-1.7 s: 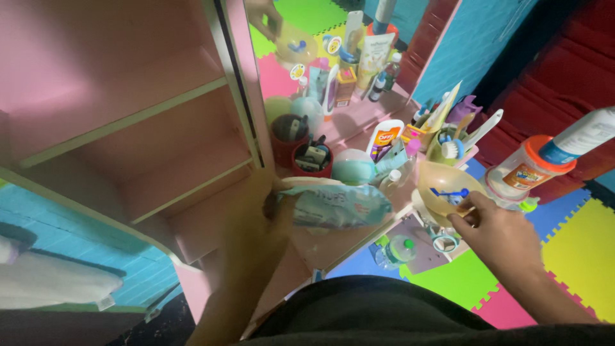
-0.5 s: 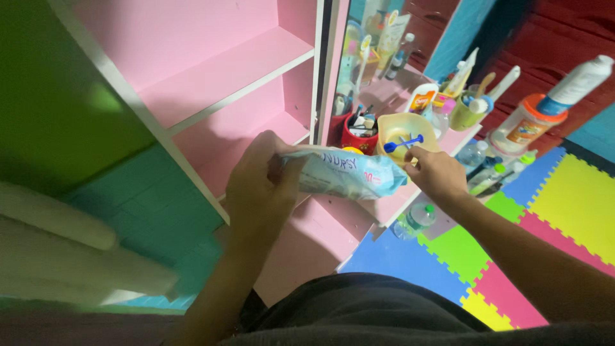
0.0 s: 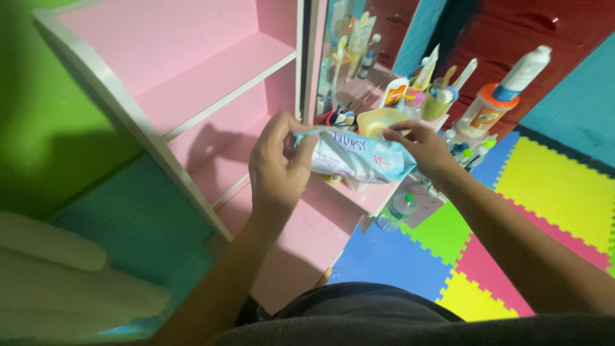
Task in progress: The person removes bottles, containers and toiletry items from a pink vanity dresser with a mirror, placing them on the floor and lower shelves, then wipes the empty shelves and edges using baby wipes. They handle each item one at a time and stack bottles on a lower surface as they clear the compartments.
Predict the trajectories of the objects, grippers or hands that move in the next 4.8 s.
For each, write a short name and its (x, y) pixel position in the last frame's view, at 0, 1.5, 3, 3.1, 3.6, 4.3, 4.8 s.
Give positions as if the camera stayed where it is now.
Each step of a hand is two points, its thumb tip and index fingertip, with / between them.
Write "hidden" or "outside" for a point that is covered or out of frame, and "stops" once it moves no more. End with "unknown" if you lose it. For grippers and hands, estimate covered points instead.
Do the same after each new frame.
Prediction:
blue and pink baby wipes pack: (356, 157) (310, 158) (268, 203) (265, 204) (261, 208) hidden hidden
white wet wipe: hidden hidden (236, 37) (193, 49) (233, 24) outside outside
left hand: (313, 134)/(306, 137) (261, 143)/(291, 122) (206, 190)/(252, 167) (202, 191)/(249, 168) (196, 193)/(244, 169) unknown
right hand: (387, 135)/(386, 133) (357, 83)/(359, 64) (246, 40)/(255, 40) (196, 80)/(203, 80) (235, 45)/(232, 35) outside outside

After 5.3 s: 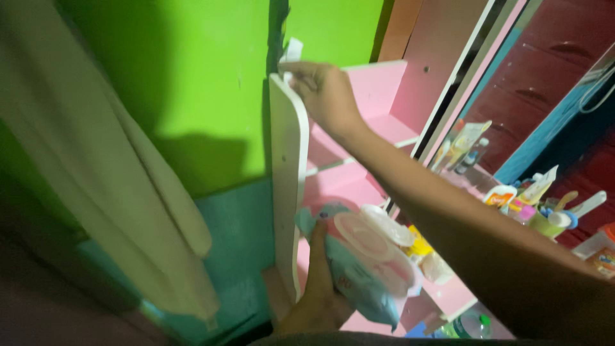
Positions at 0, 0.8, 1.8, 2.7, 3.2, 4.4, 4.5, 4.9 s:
blue and pink baby wipes pack: hidden hidden (357, 275) (348, 294) (348, 309) outside outside outside
white wet wipe: (291, 56) (347, 46) (307, 160) (379, 169) (353, 184) (292, 185) (299, 175) (335, 128)
right hand: (290, 80)/(280, 63) (353, 70)/(347, 62) (318, 168)/(304, 156) (368, 184)/(367, 185) (340, 209)/(344, 193) (275, 198)/(267, 186) (284, 169)/(277, 157) (328, 138)/(322, 126)

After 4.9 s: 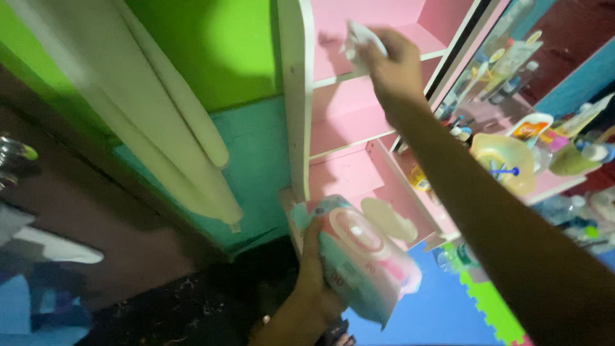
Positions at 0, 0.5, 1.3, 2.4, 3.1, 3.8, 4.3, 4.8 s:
blue and pink baby wipes pack: (360, 255) (349, 245) (340, 280) (336, 286) (329, 301) (304, 309) (300, 313) (308, 332)
white wet wipe: (361, 40) (339, 79) (389, 174) (368, 171) (358, 201) (388, 245) (401, 253) (414, 262)
left hand: (312, 219)/(355, 217) (305, 201)/(352, 206) (308, 237)/(345, 254) (316, 245)/(345, 259) (318, 256)/(343, 277) (291, 272)/(316, 287) (284, 274)/(302, 290) (296, 289)/(309, 308)
right hand: (353, 53)/(347, 39) (346, 92)/(335, 74) (391, 169)/(393, 166) (366, 183)/(374, 176) (359, 211)/(355, 197) (371, 249)/(386, 244) (320, 204)/(323, 187) (398, 273)/(423, 267)

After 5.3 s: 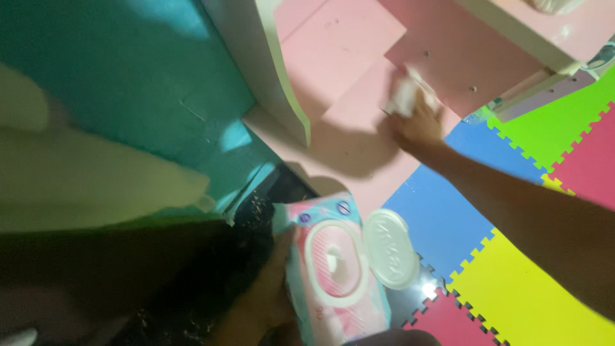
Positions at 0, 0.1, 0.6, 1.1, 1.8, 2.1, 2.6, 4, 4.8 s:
blue and pink baby wipes pack: (334, 269) (331, 270) (335, 285) (310, 291) (277, 284) (299, 270) (310, 266) (332, 270) (326, 279)
white wet wipe: (406, 93) (376, 73) (373, 128) (351, 162) (337, 170) (407, 107) (366, 70) (387, 32) (363, 34)
left hand: (292, 228)/(325, 236) (289, 233)/(323, 238) (286, 244)/(314, 256) (265, 252)/(304, 258) (230, 248)/(274, 248) (246, 229)/(292, 230) (254, 224)/(306, 218) (273, 218)/(324, 214) (269, 226)/(314, 232)
right hand: (386, 116)/(391, 99) (349, 89)/(352, 66) (361, 160)/(361, 135) (347, 196)/(345, 160) (354, 199)/(352, 187) (409, 104)/(413, 100) (357, 47)/(356, 52) (395, 12)/(382, 32) (349, 50)/(348, 44)

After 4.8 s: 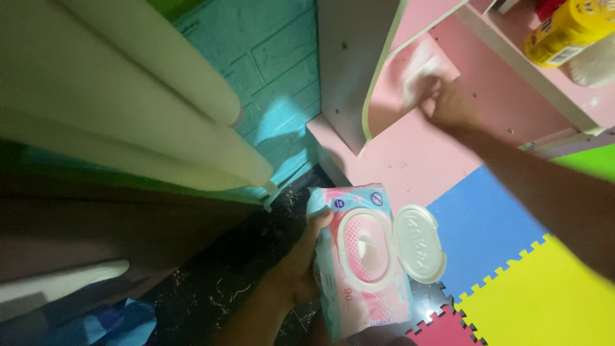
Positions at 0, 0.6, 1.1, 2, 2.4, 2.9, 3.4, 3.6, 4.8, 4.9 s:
blue and pink baby wipes pack: (363, 259) (359, 254) (351, 259) (356, 233) (331, 232) (316, 231) (287, 262) (271, 256) (295, 264) (295, 263)
white wet wipe: (421, 73) (461, 97) (396, 192) (449, 140) (452, 142) (368, 162) (359, 174) (325, 155) (382, 181) (408, 182)
left hand: (327, 211)/(356, 223) (324, 209)/(362, 221) (315, 214)/(353, 224) (331, 190)/(365, 204) (304, 200)/(334, 207) (291, 201)/(320, 205) (263, 234)/(293, 233) (245, 227)/(273, 227) (266, 222)/(283, 222) (266, 223)/(282, 223)
right hand: (407, 84)/(406, 78) (450, 101)/(447, 103) (416, 208)/(406, 200) (424, 163)/(432, 143) (448, 169)/(450, 149) (373, 194)/(367, 171) (351, 213)/(356, 183) (333, 189)/(336, 165) (378, 207)/(382, 187) (411, 196)/(418, 181)

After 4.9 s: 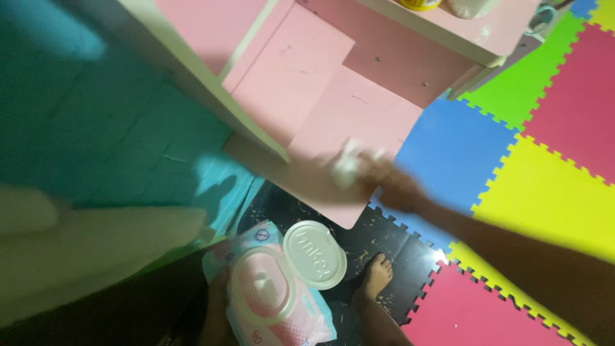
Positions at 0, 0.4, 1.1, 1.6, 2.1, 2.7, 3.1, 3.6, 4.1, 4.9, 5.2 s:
blue and pink baby wipes pack: (269, 290) (271, 292) (271, 316) (289, 302) (265, 311) (263, 316) (263, 319) (268, 320) (266, 325) (270, 324) outside
white wet wipe: (351, 163) (327, 189) (344, 118) (360, 52) (318, 61) (329, 92) (323, 117) (310, 145) (333, 164) (411, 130) outside
left hand: (222, 263)/(242, 253) (222, 264)/(238, 252) (221, 294)/(253, 281) (235, 276)/(273, 267) (208, 282)/(251, 273) (203, 297)/(245, 286) (208, 299)/(250, 286) (213, 297)/(249, 287) (209, 299)/(246, 289) (210, 294)/(254, 284) (189, 321)/(240, 299)
right hand: (358, 177)/(360, 158) (343, 215)/(344, 196) (286, 124)/(271, 104) (372, 61)/(372, 61) (310, 48)/(308, 44) (329, 82)/(309, 79) (328, 98)/(311, 99) (315, 147)/(310, 142) (331, 179)/(327, 169) (406, 122)/(407, 122) outside

